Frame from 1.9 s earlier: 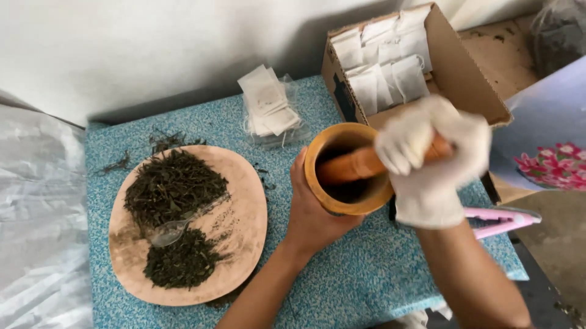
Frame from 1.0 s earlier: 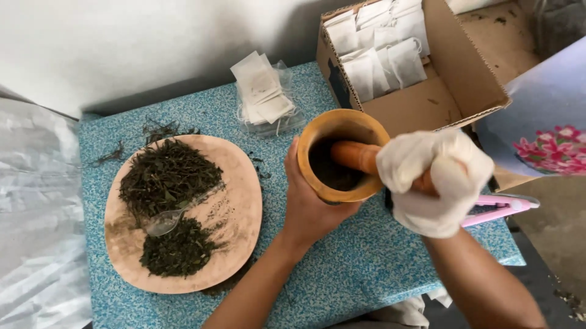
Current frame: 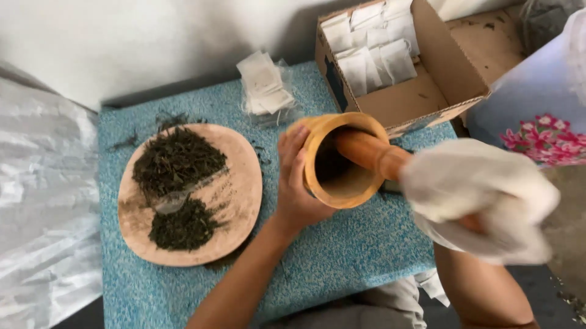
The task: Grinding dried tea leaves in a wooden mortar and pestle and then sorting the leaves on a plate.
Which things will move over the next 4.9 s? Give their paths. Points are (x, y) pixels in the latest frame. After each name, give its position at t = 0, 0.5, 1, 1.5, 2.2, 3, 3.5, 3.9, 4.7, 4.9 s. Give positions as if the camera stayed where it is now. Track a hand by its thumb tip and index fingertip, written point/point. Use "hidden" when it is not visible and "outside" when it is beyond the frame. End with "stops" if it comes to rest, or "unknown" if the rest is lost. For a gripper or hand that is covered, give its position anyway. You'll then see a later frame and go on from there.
yellow wooden mortar: (342, 160) (320, 155) (264, 137) (211, 129) (135, 153) (152, 158) (173, 152) (187, 151) stops
brown wooden pestle: (403, 172) (476, 173) (340, 163) (330, 146) (331, 141) stops
clear plastic spoon: (186, 194) (186, 194) (186, 194) (186, 194) (204, 179) (227, 160) hidden hidden (242, 163) (242, 174)
left hand: (359, 190)/(306, 152) (338, 180)/(276, 157) (299, 157)/(205, 150) (261, 163)/(139, 152) (203, 181)/(57, 194) (173, 183)/(151, 188) (193, 175)/(194, 186) (211, 182)/(217, 189) (204, 182)/(216, 188) (202, 182)/(215, 189)
right hand: (466, 214)/(445, 220) outside/(554, 227) (322, 219)/(330, 186) (309, 212)/(319, 201) (220, 165)/(209, 173) (240, 153)/(248, 155) (248, 167)/(229, 151) (260, 157)/(248, 148) (245, 169)/(229, 164) (255, 178)/(247, 172)

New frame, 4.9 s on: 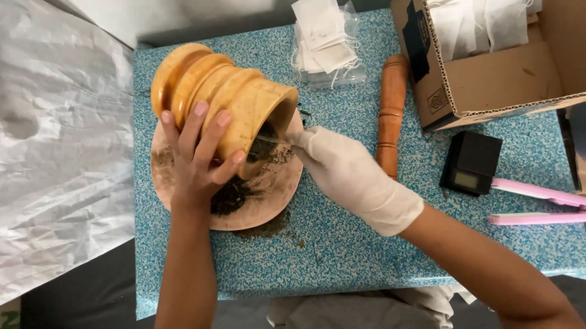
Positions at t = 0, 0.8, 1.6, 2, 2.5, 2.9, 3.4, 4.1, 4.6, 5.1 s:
yellow wooden mortar: (226, 104) (221, 102) (237, 104) (251, 110) (243, 109) (218, 95) (225, 94) (223, 100) (226, 98) (296, 115)
clear plastic spoon: (282, 140) (290, 148) hidden hidden hidden hidden (303, 121) (304, 163) (291, 149) (367, 158)
left hand: (239, 145)/(254, 157) (245, 135)/(247, 148) (266, 138)/(269, 161) (274, 159)/(286, 177) (270, 149)/(283, 187) (259, 139)/(244, 178) (237, 133)/(227, 162) (253, 146)/(236, 169) (256, 141)/(240, 162) (320, 149)/(226, 120)
right hand: (297, 148)/(290, 140) (312, 156)/(301, 145) (318, 147)/(313, 136) (321, 153)/(313, 141) (333, 149)/(307, 125) (330, 154)/(308, 127) (297, 115)/(302, 136) (342, 177)/(321, 154) (322, 164)/(302, 143) (406, 183)/(409, 149)

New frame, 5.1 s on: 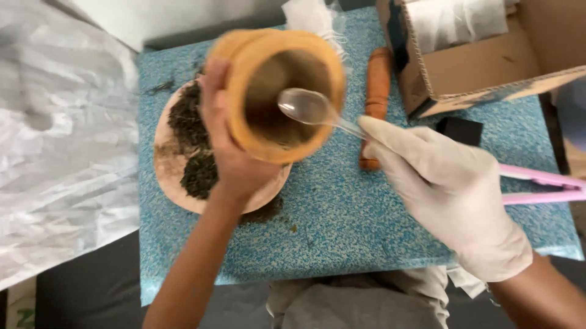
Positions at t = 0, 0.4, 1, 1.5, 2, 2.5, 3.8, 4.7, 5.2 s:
yellow wooden mortar: (279, 94) (325, 82) (332, 104) (342, 112) stops
brown wooden pestle: (375, 106) (375, 106) (419, 126) (474, 88) (341, 74) stops
clear plastic spoon: (331, 118) (370, 83) (370, 83) (370, 83) (370, 83) hidden (247, 178) (258, 173) (270, 199)
left hand: (305, 127)/(212, 92) (360, 128)/(266, 74) (362, 143)/(283, 90) (368, 153)/(292, 96) (368, 151)/(290, 95) (367, 151)/(289, 96) (176, 191)/(156, 170) (216, 199)/(206, 181) (237, 197)/(211, 179)
right hand: (377, 150)/(375, 116) (522, 103)/(539, 49) (435, 161)/(448, 112) (526, 88)/(480, 72) (403, 38)/outside (444, 42)/(421, 83) (277, 191)/(277, 188) (313, 191)/(280, 170) (302, 222)/(288, 200)

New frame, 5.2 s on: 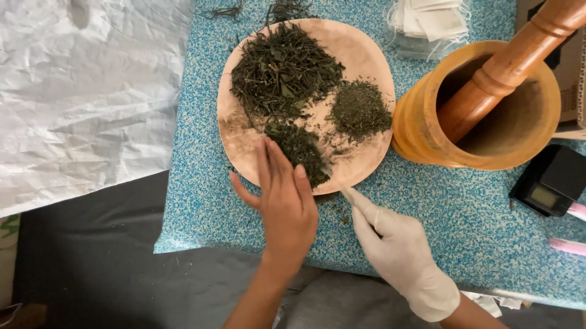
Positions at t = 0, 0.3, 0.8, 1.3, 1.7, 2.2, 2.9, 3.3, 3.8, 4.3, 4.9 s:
clear plastic spoon: (337, 182) (325, 173) (324, 168) (324, 170) (324, 167) (421, 154) (539, 121) (368, 178) (346, 186) (345, 187) (352, 176)
left hand: (302, 171)/(273, 141) (306, 167)/(277, 137) (296, 148)/(294, 144) (285, 129)/(285, 130) (242, 151)/(239, 135) (238, 161)/(232, 142) (355, 107)/(359, 76) (256, 139)/(256, 118) (315, 205)/(286, 175) (332, 191)/(297, 160) (287, 192)/(265, 164)
right hand: (359, 213)/(349, 186) (352, 202)/(342, 182) (349, 199)/(339, 180) (351, 198)/(341, 180) (359, 190)/(342, 173) (488, 200)/(451, 177) (565, 220)/(577, 162) (393, 214)/(387, 186) (368, 223)/(360, 190) (361, 202)/(340, 205) (384, 194)/(362, 175)

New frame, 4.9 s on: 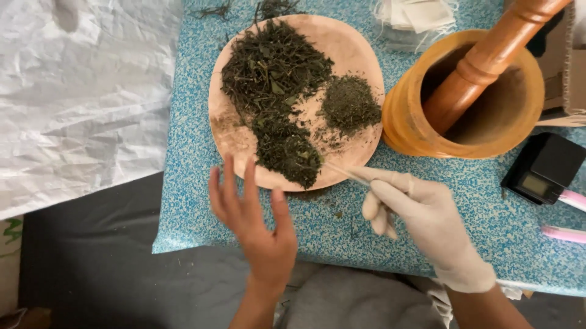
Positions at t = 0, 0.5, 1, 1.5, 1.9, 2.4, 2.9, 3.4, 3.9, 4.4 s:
clear plastic spoon: (337, 170) (508, 127) (414, 144) (328, 131) (324, 118) stops
clump of dried tea leaves: hidden hidden hidden hidden hidden (257, 145) (267, 153) (267, 157) (279, 157) (272, 154)
left hand: (277, 188)/(254, 161) (253, 195)/(235, 173) (261, 184)/(250, 163) (254, 174)/(244, 153) (244, 172)/(228, 151) (240, 173)/(227, 152) stops
right hand: (372, 187)/(352, 169) (565, 185)/(538, 147) (441, 199)/(430, 181) (346, 159)/(341, 131) (275, 149)/(271, 122) (252, 155)/(252, 130) (263, 170)/(263, 139) (269, 178)/(254, 168) (299, 185)/(260, 173) (293, 175)/(252, 158)

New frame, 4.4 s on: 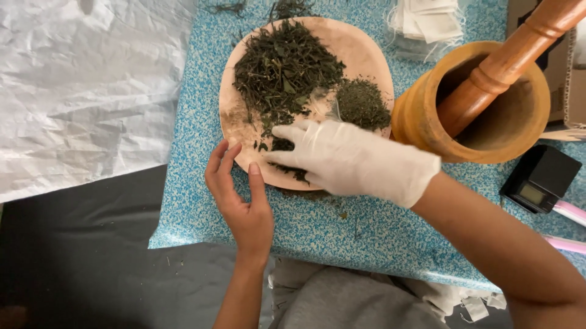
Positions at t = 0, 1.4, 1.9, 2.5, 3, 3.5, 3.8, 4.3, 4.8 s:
clump of dried tea leaves: (284, 149) (294, 140) (507, 69) (495, 121) (464, 134) stops
left hand: (252, 166)/(241, 145) (251, 179)/(222, 160) (256, 180)/(231, 161) (257, 179)/(232, 162) (255, 181)/(229, 160) (252, 183)/(229, 159) stops
right hand: (303, 172)/(264, 152) (319, 144)/(301, 136) (520, 86)/(518, 37) (511, 141)/(510, 88) (381, 180)/(355, 150) (304, 147)/(293, 130) (290, 145)/(280, 139) (250, 163)/(257, 159) (276, 150)/(261, 146)

